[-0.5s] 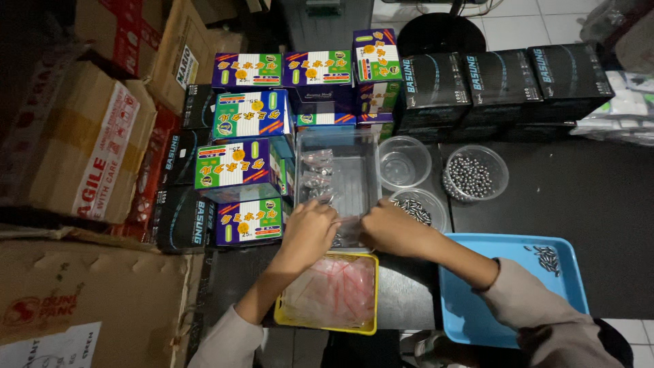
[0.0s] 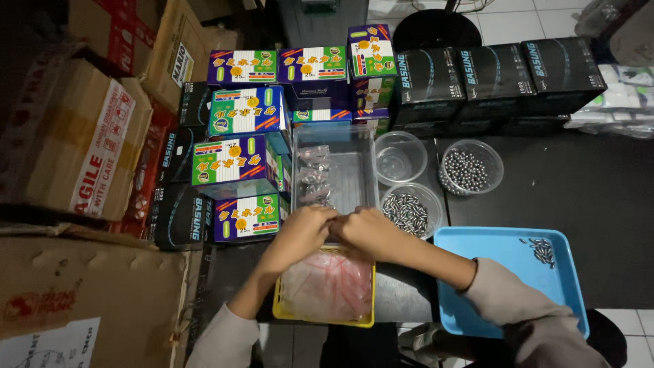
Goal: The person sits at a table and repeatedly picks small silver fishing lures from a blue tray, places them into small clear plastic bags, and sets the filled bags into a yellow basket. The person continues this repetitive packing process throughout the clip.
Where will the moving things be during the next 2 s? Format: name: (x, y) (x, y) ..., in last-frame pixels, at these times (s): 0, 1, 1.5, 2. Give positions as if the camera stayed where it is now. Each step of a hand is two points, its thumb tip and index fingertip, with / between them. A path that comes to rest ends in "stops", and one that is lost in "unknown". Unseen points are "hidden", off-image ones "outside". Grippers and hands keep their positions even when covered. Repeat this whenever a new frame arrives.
small clear plastic bag filled with silver lures: (334, 226) (352, 242) stops
small empty clear plastic bag: hidden (356, 278) (349, 287) (381, 290)
left hand: (326, 228)/(338, 222) (377, 289)/(376, 284) (345, 292)/(345, 290) (348, 285)/(343, 277)
right hand: (350, 250)/(345, 236) (465, 331)/(459, 325) (411, 325)/(405, 310) (394, 313)/(398, 313)

